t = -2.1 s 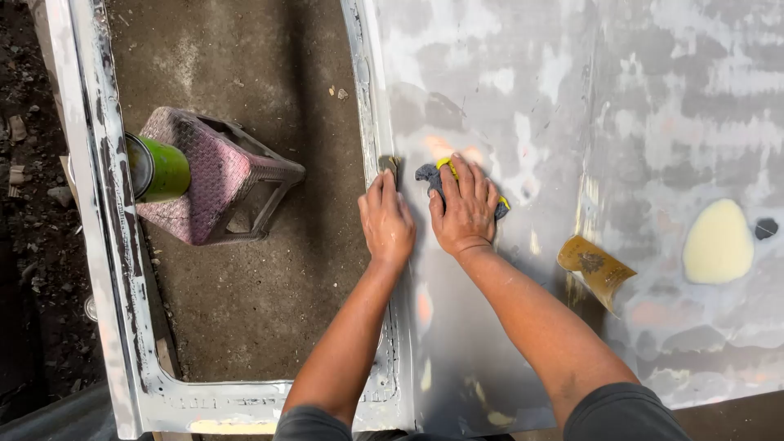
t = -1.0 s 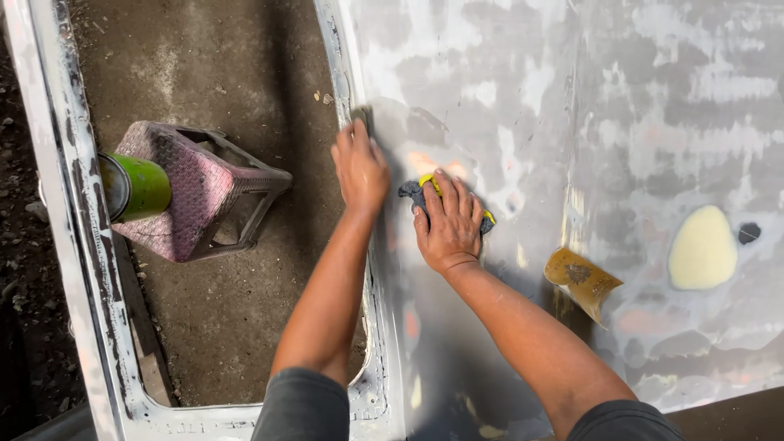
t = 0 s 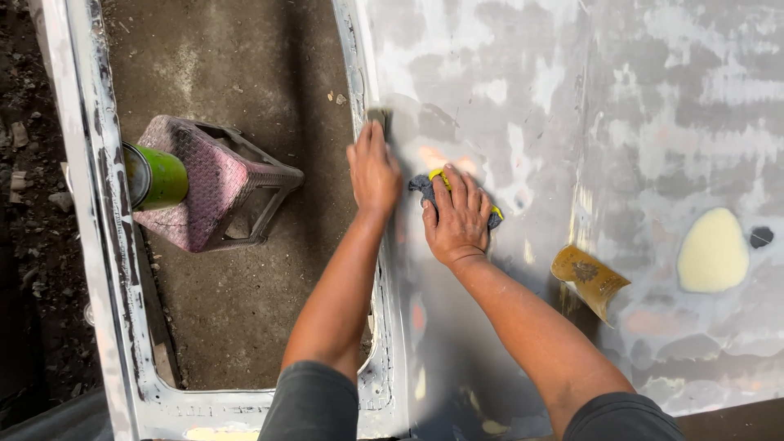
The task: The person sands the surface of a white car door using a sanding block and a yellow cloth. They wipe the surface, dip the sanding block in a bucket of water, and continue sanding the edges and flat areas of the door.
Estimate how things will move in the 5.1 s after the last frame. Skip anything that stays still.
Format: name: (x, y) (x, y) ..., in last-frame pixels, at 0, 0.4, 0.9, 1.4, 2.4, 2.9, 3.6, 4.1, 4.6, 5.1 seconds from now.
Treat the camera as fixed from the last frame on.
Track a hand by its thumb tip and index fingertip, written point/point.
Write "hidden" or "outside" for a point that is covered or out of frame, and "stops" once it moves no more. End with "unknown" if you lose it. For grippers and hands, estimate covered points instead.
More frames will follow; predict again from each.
folded dark grey sandpaper: (379, 123) (381, 183) (386, 231) (393, 306) (410, 341) (408, 350) (400, 349) (451, 373) stops
yellow and grey cloth: (452, 196) (449, 197) (450, 200) (425, 287) (448, 388) outside (458, 374) (470, 375) stops
left hand: (385, 150)/(375, 123) (393, 212)/(383, 184) (395, 259)/(380, 230) (399, 326)/(389, 300) (407, 354)/(402, 334) (406, 362)/(408, 340) (393, 365)/(393, 344) (434, 394)/(444, 374) (432, 392)/(448, 366) (432, 398)/(446, 367)
right hand: (426, 206)/(436, 178) (428, 206)/(437, 178) (427, 208)/(435, 180) (401, 295)/(396, 268) (438, 382)/(458, 362) outside (464, 378)/(470, 350) (470, 398)/(460, 375) (472, 395)/(466, 377) (469, 396)/(468, 380)

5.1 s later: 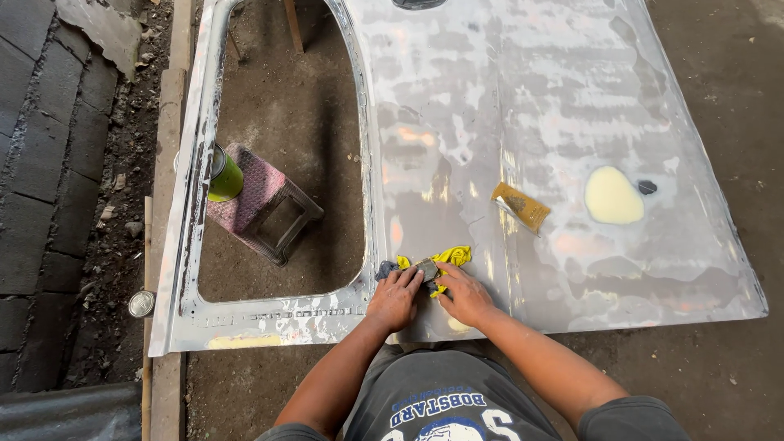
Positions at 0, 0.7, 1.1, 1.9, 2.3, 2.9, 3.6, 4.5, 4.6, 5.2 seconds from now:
folded dark grey sandpaper: (425, 271) (414, 274) (433, 236) (420, 237) (420, 240) (425, 241) (429, 242) (433, 235) stops
left hand: (410, 305)/(420, 271) (403, 300)/(401, 269) (413, 266)/(397, 246) (417, 242)/(416, 246) (417, 243)/(418, 237) (421, 243)/(418, 246) (427, 247)/(426, 247) (423, 238)/(431, 230) (422, 239)/(430, 230) (419, 239)/(423, 245)
right hand: (439, 298)/(438, 282) (429, 284)/(420, 270) (439, 243)/(437, 240) (436, 236)/(426, 238) (435, 239)/(427, 238) (433, 240)/(431, 222) (439, 242)/(435, 229) (442, 231)/(436, 229) (441, 231)/(437, 229) (446, 234)/(448, 227)

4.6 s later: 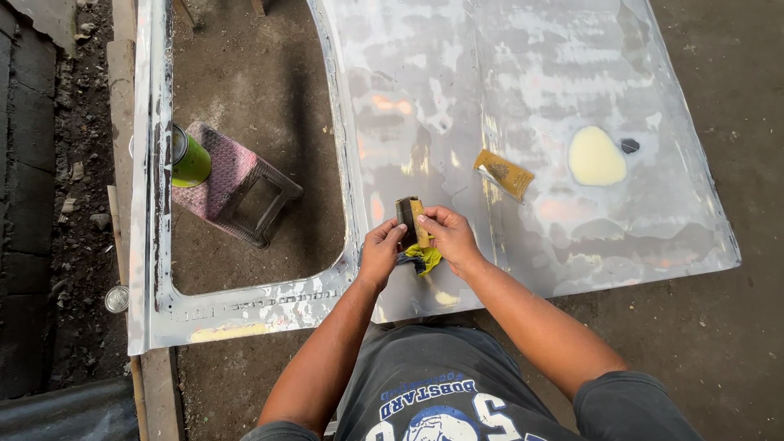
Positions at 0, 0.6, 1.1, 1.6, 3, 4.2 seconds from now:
left hand: (402, 227)/(411, 218) (400, 227)/(404, 234) stops
right hand: (422, 218)/(417, 216) (426, 221)/(428, 213) (422, 229)/(418, 224) (424, 226)/(420, 218) (422, 228)/(430, 234) (424, 222)/(416, 216)

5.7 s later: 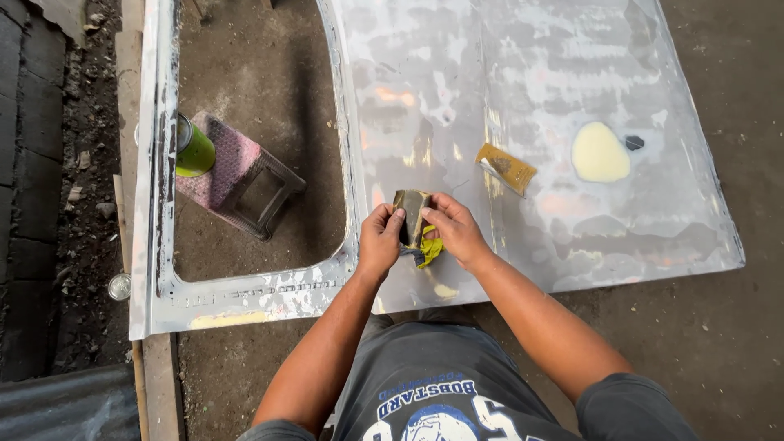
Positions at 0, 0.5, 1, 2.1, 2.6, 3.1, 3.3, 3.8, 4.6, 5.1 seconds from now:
folded dark grey sandpaper: (412, 217) (414, 218) (419, 212) (412, 215) (421, 205) (424, 203) (426, 203) (423, 204) (419, 210) (421, 211)
left hand: (402, 210)/(407, 216) (399, 210)/(407, 217) (398, 212)/(393, 203) (408, 215)/(409, 200) (409, 220)/(411, 210) (412, 218)/(415, 210) (414, 219)/(415, 211) (411, 221)/(412, 212) (410, 218)/(411, 212) (414, 218)/(419, 214)

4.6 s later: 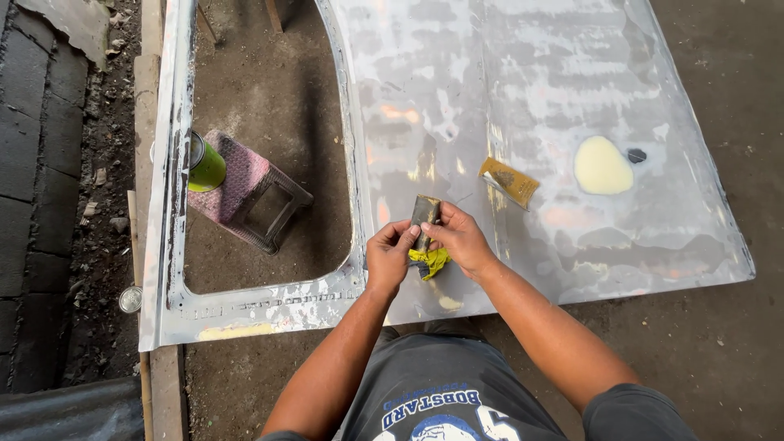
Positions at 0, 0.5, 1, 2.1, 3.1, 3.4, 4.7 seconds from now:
folded dark grey sandpaper: (424, 222) (426, 223) (445, 216) (469, 255) (469, 235) (469, 232) (439, 230)
yellow and grey cloth: (428, 260) (428, 260) (428, 260) (416, 237) (438, 233) (435, 237) (422, 237)
left hand: (415, 230)/(416, 224) (419, 230)/(423, 226) (417, 235)/(414, 231) (420, 266)/(414, 235) (426, 222)/(431, 220) (417, 242)/(418, 234) (423, 251)/(423, 242)
right hand: (426, 222)/(421, 211) (433, 215)/(425, 209) (449, 209)/(448, 210) (467, 244)/(468, 246) (471, 225)/(469, 227) (469, 226)/(467, 228) (440, 231)/(441, 228)

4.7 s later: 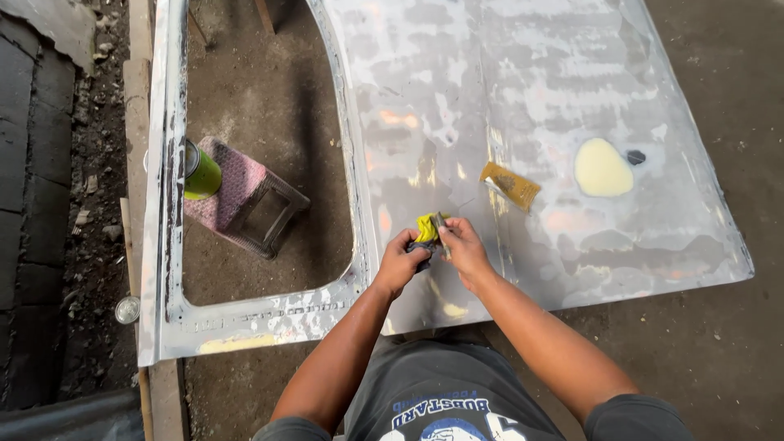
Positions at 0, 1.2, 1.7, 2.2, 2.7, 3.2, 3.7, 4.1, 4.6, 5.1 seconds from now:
folded dark grey sandpaper: (441, 230) (473, 235) (469, 242) (455, 232) (469, 225) (455, 233) (458, 228) (478, 230) (476, 247) (475, 237)
yellow and grey cloth: (425, 238) (427, 241) (432, 237) (442, 235) (429, 225) (421, 215) (427, 220) (431, 234) (433, 235) (420, 257)
left hand: (426, 252)/(426, 243) (412, 266)/(396, 227) (428, 273)/(426, 249) (433, 229)/(439, 218) (418, 209)/(433, 203) (410, 199)/(427, 181) (418, 210)/(430, 211) (417, 225)/(417, 236) (416, 230)/(418, 226) (385, 262)/(383, 259)
right hand: (443, 231)/(443, 228) (476, 231)/(477, 228) (468, 240)/(470, 237) (458, 224)/(456, 219) (478, 218)/(473, 207) (461, 233)/(450, 199) (466, 223)/(452, 214) (484, 223)/(469, 217) (468, 221)/(460, 218) (476, 236)/(474, 226)

